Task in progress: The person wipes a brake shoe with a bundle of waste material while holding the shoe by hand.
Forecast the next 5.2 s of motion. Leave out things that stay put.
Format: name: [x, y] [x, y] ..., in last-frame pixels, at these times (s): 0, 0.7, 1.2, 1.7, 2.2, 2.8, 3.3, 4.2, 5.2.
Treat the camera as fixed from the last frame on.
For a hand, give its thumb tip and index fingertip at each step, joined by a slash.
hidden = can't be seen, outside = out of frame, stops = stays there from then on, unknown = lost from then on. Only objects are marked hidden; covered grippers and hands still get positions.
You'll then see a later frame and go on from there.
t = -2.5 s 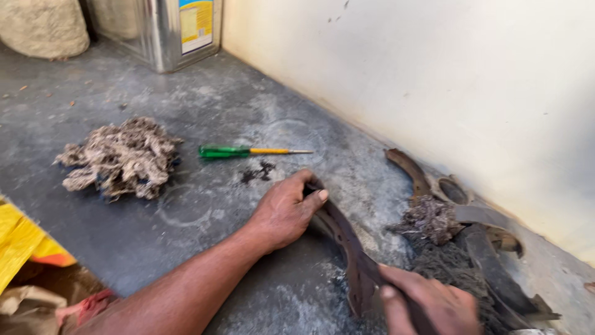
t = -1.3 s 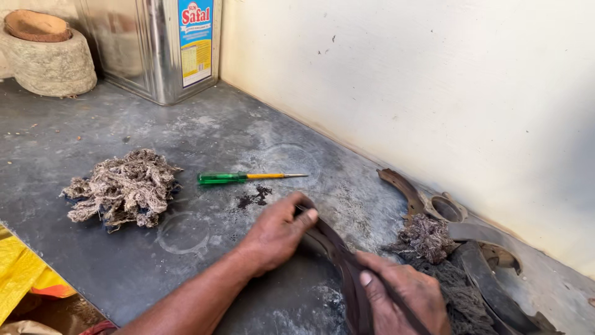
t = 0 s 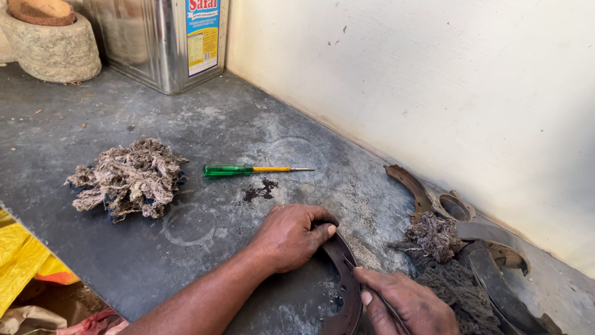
dark brown curved brake shoe: [349, 277] [350, 268] [345, 258] [344, 254] [340, 255] [342, 270] [343, 279] [352, 278] [345, 260]
long flat metal scraper blade: [395, 318] [389, 317] [375, 310] [377, 303] [366, 307] [377, 306] [371, 300] [402, 297] [376, 318]
left hand: [333, 229]/[332, 223] [320, 225]/[332, 221] [319, 227]/[333, 222] [314, 231]/[334, 223] [315, 227]/[331, 221] [307, 230]/[330, 223] [320, 233]/[338, 228] [315, 260]/[340, 229] [329, 266]/[336, 232]
right hand: [370, 296]/[363, 269] [363, 298]/[354, 282] [351, 290]/[345, 271] [349, 284]/[346, 267] [338, 283]/[329, 265] [356, 279]/[345, 254] [347, 273]/[341, 251] [366, 269]/[365, 252] [348, 292]/[338, 273]

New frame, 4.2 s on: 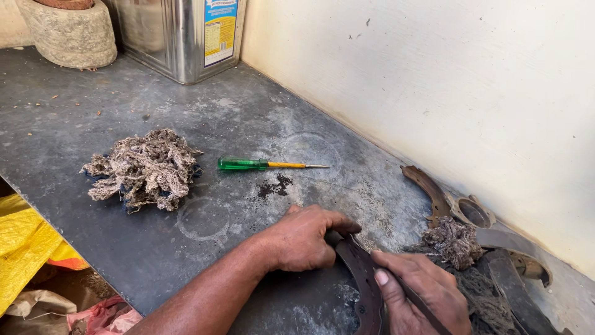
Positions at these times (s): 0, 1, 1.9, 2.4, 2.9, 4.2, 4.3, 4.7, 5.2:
dark brown curved brake shoe: [365, 279] [359, 261] [355, 255] [357, 259] [357, 262] [370, 277] [362, 268] [359, 265] [372, 284]
long flat metal scraper blade: [418, 302] [389, 322] [393, 319] [392, 320] [383, 324] outside [398, 327] [392, 324] [424, 324]
left hand: [328, 260]/[354, 229] [342, 266]/[350, 232] stops
right hand: [381, 271]/[381, 253] [360, 293]/[351, 274] [367, 289]/[359, 270] [363, 290]/[354, 273] [358, 300]/[352, 278] [386, 323]/[371, 302] [370, 308]/[359, 287] [366, 305]/[355, 283] [396, 295]/[394, 276]

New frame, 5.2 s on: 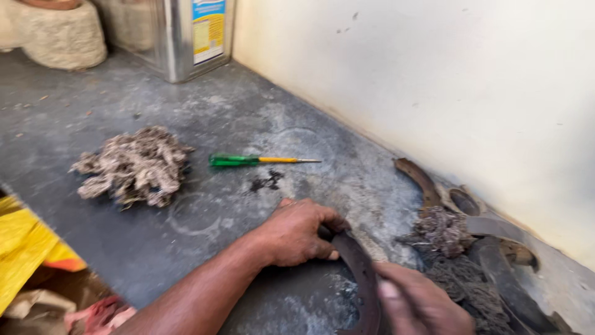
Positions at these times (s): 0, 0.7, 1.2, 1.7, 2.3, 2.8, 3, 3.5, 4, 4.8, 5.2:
dark brown curved brake shoe: [364, 276] [355, 288] [354, 290] [354, 289] [360, 292] [350, 274] [352, 272] [350, 274] [354, 276] [355, 282] [358, 282]
long flat metal scraper blade: [416, 314] [409, 317] [412, 321] [423, 321] [440, 314] [415, 318] [422, 323] [426, 318] [434, 316] [420, 319] [418, 316]
left hand: [333, 260]/[341, 230] [343, 257]/[353, 234] [352, 251]/[351, 236] [349, 248]/[348, 238] [352, 243]/[351, 234] [350, 225]/[346, 208] [347, 227]/[339, 210] [342, 225]/[345, 203] [349, 231]/[353, 207] stops
right hand: [388, 286]/[386, 268] [387, 296]/[392, 284] [389, 291]/[382, 291] [398, 288]/[391, 288] [394, 275]/[392, 270] [387, 295]/[385, 281] [398, 304]/[396, 291] [389, 288]/[383, 279] [399, 284]/[395, 279] [397, 294]/[394, 272] [392, 289]/[391, 268]

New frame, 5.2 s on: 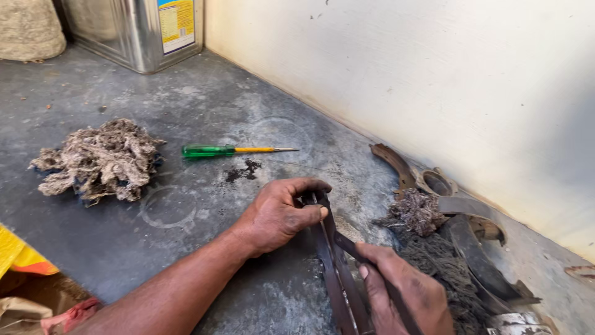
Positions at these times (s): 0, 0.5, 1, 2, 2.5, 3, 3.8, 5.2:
right hand: [368, 270]/[367, 250] [373, 281]/[366, 263] [370, 281]/[366, 256] [373, 290]/[371, 264] [370, 284]/[368, 257] [375, 279]/[372, 258] [370, 275]/[364, 255] [363, 263]/[365, 239]

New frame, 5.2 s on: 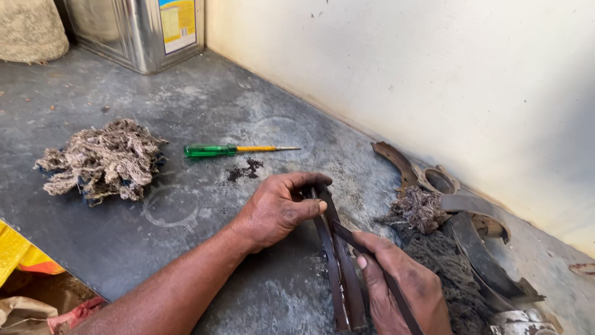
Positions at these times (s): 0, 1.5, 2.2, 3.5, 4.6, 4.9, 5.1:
dark brown curved brake shoe: [338, 259] [332, 239] [312, 223] [294, 237] [276, 246] [269, 249] [263, 253]
long flat metal scraper blade: [390, 284] [456, 308] [365, 265] stops
small bundle of dirty cotton waste: [419, 209] [419, 209] [419, 209] [333, 199] [289, 228] [280, 239] [277, 259]
left hand: [324, 208]/[329, 183] [316, 194]/[317, 170] [298, 169]/[296, 155] [309, 178]/[305, 170] [295, 170]/[291, 171] [293, 167]/[283, 161] [294, 167]/[285, 157]
right hand: [364, 262]/[366, 238] [409, 285]/[401, 272] [383, 276]/[394, 293] [365, 188]/[368, 170] [301, 227]/[292, 205] [295, 243]/[286, 229] [298, 274]/[284, 252]

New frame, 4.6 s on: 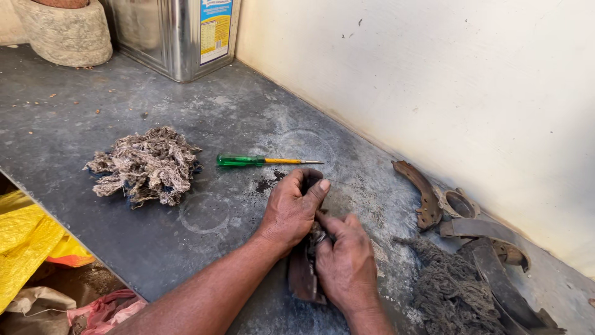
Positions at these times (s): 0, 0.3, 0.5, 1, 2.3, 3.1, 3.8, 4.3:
dark brown curved brake shoe: [302, 256] [297, 258] [292, 262] [296, 251] [285, 267] [285, 263] [299, 252] [306, 254]
small bundle of dirty cotton waste: [317, 239] [309, 249] [304, 268] [324, 277] [293, 293] [287, 298] [307, 259] [349, 232]
left hand: [327, 183]/[320, 183] [327, 180]/[314, 172] [329, 181]/[317, 169] [321, 170]/[315, 161] [319, 173]/[311, 155] [317, 171]/[313, 157] [347, 202]/[345, 194] [348, 201]/[345, 193]
right hand: [328, 239]/[319, 216] [322, 255]/[313, 240] [323, 285]/[309, 262] [347, 276]/[328, 259] [310, 291]/[306, 277] [294, 286]/[298, 270] [316, 288]/[305, 268] [354, 228]/[352, 218]

